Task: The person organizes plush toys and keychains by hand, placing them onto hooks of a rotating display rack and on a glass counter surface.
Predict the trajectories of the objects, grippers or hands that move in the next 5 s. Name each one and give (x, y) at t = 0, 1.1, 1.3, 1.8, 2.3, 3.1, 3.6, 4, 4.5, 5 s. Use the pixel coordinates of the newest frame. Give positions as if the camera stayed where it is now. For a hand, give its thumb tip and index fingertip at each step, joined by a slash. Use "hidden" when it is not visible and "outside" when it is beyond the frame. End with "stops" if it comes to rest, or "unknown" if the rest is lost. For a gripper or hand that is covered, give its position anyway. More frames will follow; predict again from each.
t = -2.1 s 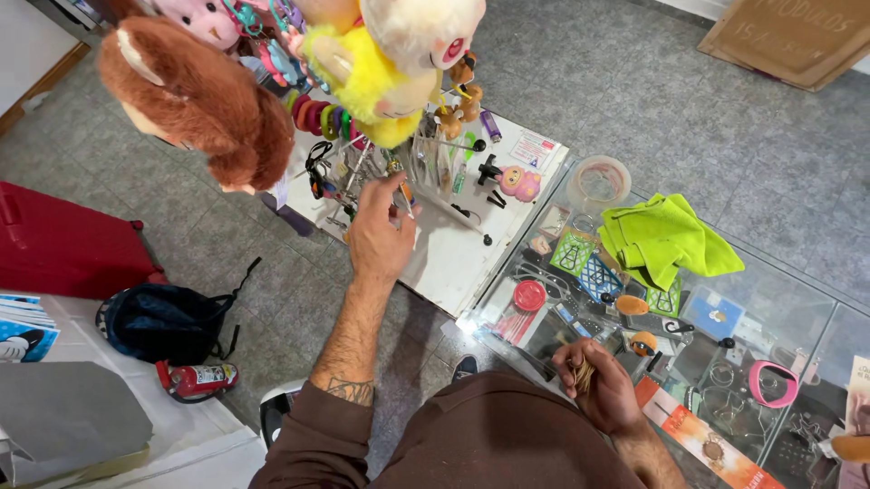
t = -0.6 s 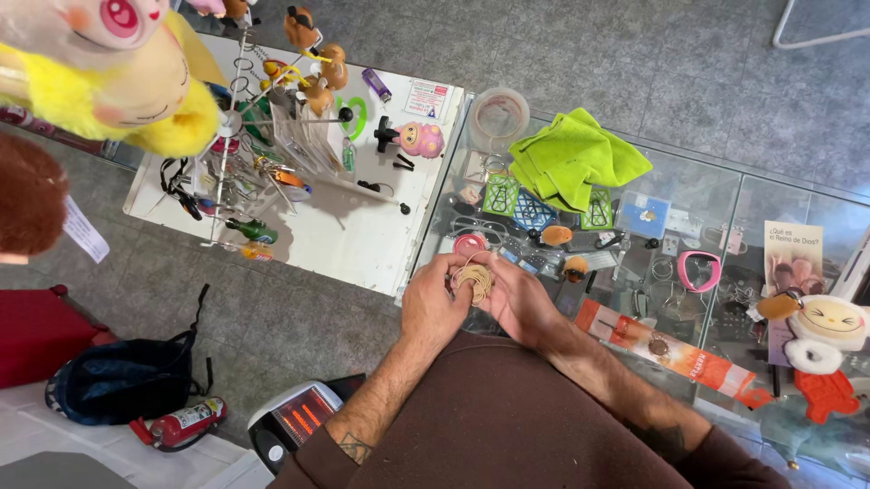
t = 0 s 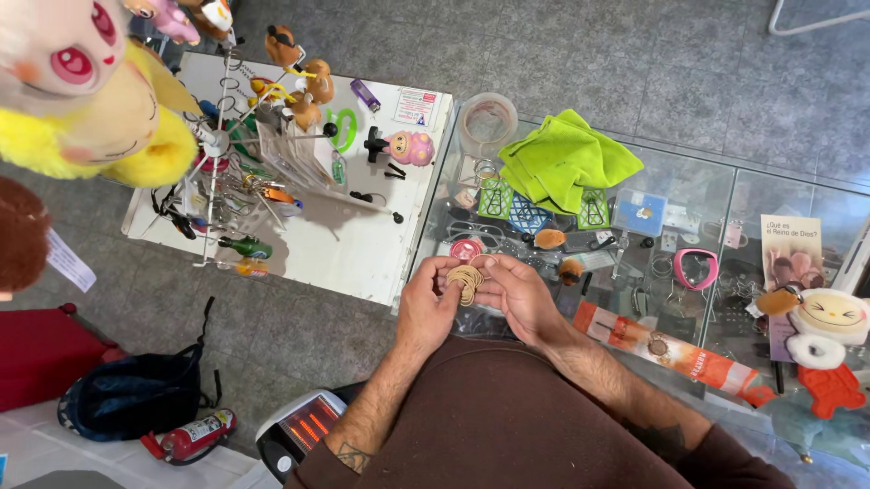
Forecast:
bunch of gold rings: (465, 283) (448, 278) (433, 268) (430, 277) (425, 285) (400, 308) (341, 291) (336, 281) (280, 227) (278, 223)
left hand: (459, 282)/(457, 264) (445, 280)/(443, 263) (433, 272)/(428, 249) (427, 285)/(425, 257) (423, 287)/(418, 268) (402, 316)/(405, 293) (341, 305)/(330, 284) (327, 296)/(314, 280) (265, 239)/(248, 229) (272, 237)/(250, 224)
right hand: (487, 260)/(473, 263) (490, 268)/(485, 268) (491, 268)/(483, 269) (494, 266)/(486, 260) (499, 272)/(475, 268) (403, 347)/(383, 275) (346, 298)/(337, 269) (344, 295)/(338, 270) (280, 232)/(277, 215) (282, 225)/(277, 207)

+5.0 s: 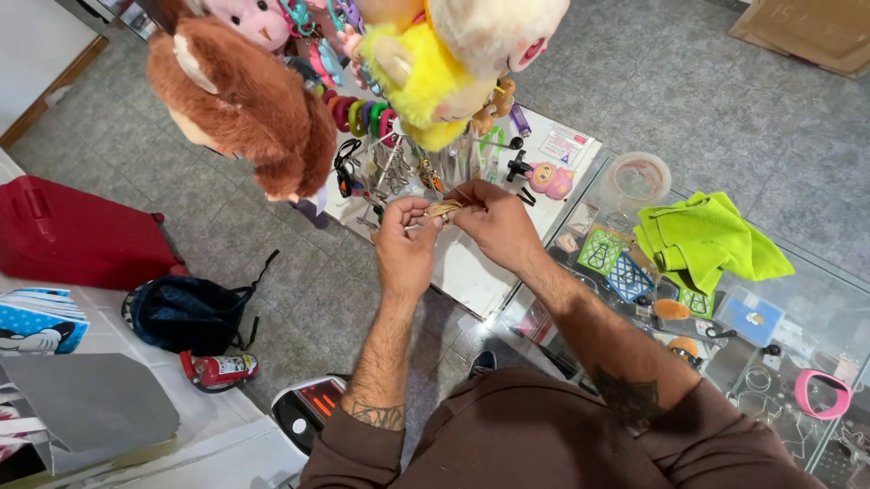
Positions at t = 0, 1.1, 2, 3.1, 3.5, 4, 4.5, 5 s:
left hand: (435, 220)/(422, 202) (502, 305)/(484, 271) (439, 231)/(426, 220) (488, 410)/(505, 337) (530, 371)/(537, 344) (518, 335)/(514, 327) (499, 337)/(500, 327) (466, 337)/(466, 333)
right hand: (452, 213)/(449, 195) (484, 277)/(480, 266) (456, 206)/(457, 197) (578, 392)/(554, 337) (600, 377)/(592, 344) (585, 372)/(581, 372) (526, 252)/(531, 236) (523, 249)/(528, 242)

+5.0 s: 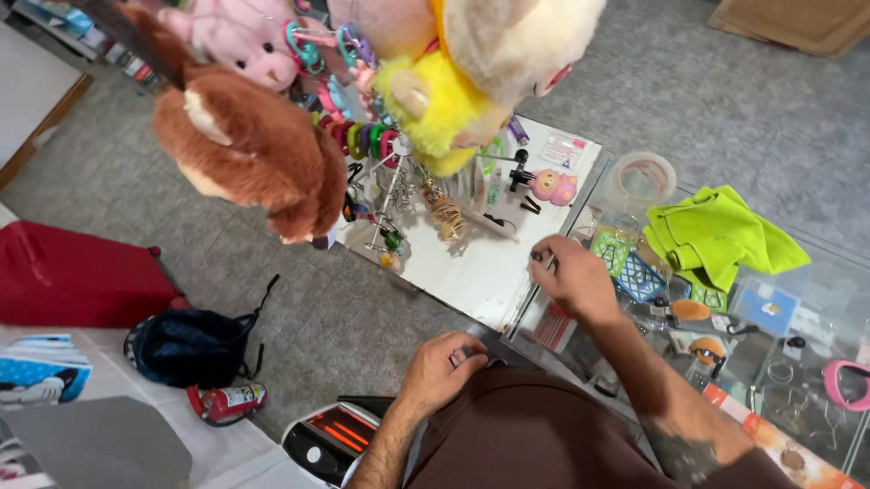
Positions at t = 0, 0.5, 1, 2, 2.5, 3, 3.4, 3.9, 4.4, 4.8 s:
small black hook cap: (537, 257) (518, 293) (496, 336) (453, 244) (428, 297) (414, 264) (438, 277) (418, 279) (359, 253) (400, 282)
left hand: (483, 358)/(483, 353) (504, 349)/(500, 360) (491, 350)/(494, 351) (452, 282)/(461, 270) (401, 294)/(404, 286) (388, 255)/(354, 244) (399, 254)/(360, 231) (395, 258)/(367, 239) (383, 250)/(347, 235) (377, 252)/(370, 248)
right hand: (533, 262)/(536, 254) (498, 364)/(493, 350) (495, 347)/(495, 329) (458, 251)/(458, 236) (434, 301)/(433, 287) (422, 270)/(420, 252) (446, 283)/(444, 266) (425, 284)/(424, 267) (364, 259)/(379, 246) (405, 289)/(403, 271)

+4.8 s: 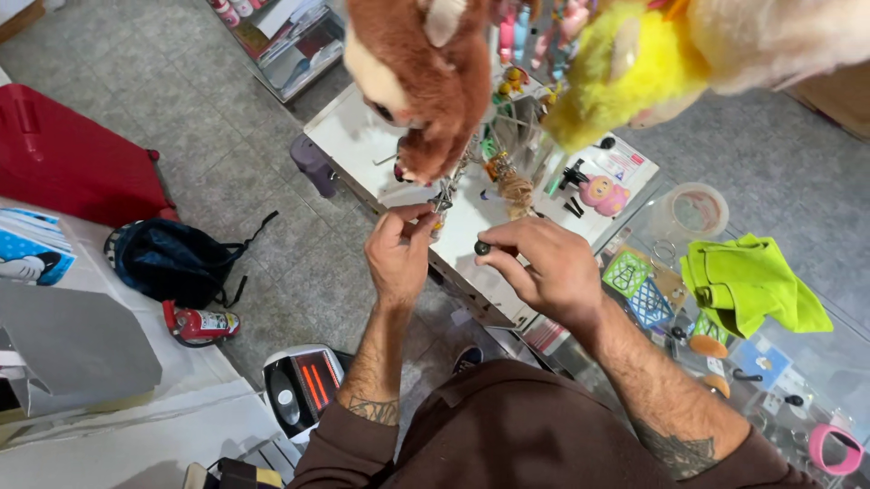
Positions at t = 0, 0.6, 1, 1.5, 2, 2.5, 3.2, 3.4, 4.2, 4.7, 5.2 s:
small black hook cap: (483, 247) (523, 225) (507, 216) (502, 218) (507, 216) (508, 216) (516, 223) (518, 237) (518, 249) (519, 273) (519, 224)
left hand: (435, 212)/(429, 206) (495, 220)/(493, 212) (493, 221)/(491, 213) (490, 222)/(481, 210) (501, 222)/(491, 212) (503, 221)/(493, 208) (498, 225)/(483, 210) (510, 245)/(508, 236) (512, 263)/(508, 252) (510, 280)/(522, 276) (489, 240)/(510, 237)
right hand: (476, 256)/(478, 238) (519, 231)/(523, 215) (499, 222)/(506, 206) (496, 224)/(507, 212) (502, 221)/(512, 211) (503, 222)/(511, 211) (512, 230)/(513, 207) (511, 244)/(516, 222) (516, 256)/(520, 241) (519, 282)/(521, 257) (513, 232)/(519, 211)

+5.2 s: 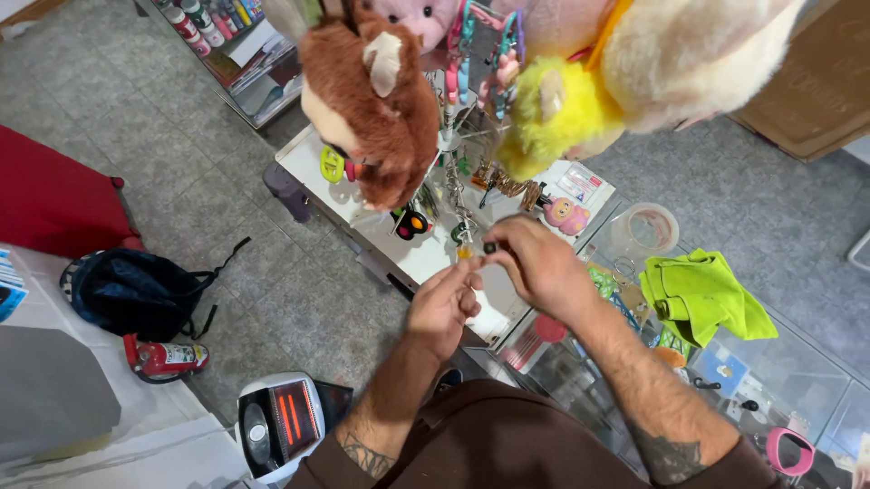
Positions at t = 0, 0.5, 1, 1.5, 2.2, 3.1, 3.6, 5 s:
small black hook cap: (489, 249) (468, 239) hidden hidden (482, 244) stops
left hand: (462, 264)/(482, 260) (465, 247)/(474, 250) (469, 253)/(473, 254) (467, 258)/(473, 266) (471, 257)/(483, 256) (539, 366)/(540, 365) (488, 378)/(493, 375) (402, 259)/(387, 238)
right hand: (483, 257)/(489, 236) (471, 247)/(470, 221) (480, 237)/(482, 230) (474, 250)/(481, 249) (513, 302)/(509, 270) (580, 433)/(573, 423) (558, 284)/(556, 279) (563, 406)/(564, 392)

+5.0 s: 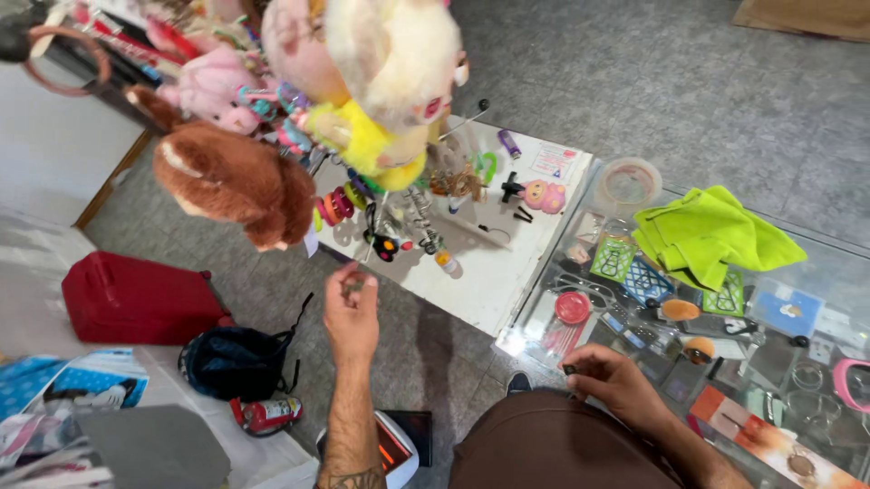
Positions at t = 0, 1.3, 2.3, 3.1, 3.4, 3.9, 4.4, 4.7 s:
small black hook cap: (568, 368) hidden (580, 316) stops
thin pink stick: (703, 447) (703, 447) (703, 447) (703, 447) (703, 447) (671, 404) stops
left hand: (369, 281)/(355, 266) (498, 348)/(506, 367) (634, 473)/(636, 479) (594, 413)/(597, 412) (722, 479)/(722, 476) (699, 466)/(704, 436) outside outside
right hand: (567, 382)/(566, 368) (589, 409)/(579, 404) outside (820, 488)/(826, 477) outside/(824, 482) outside/(826, 485) outside outside

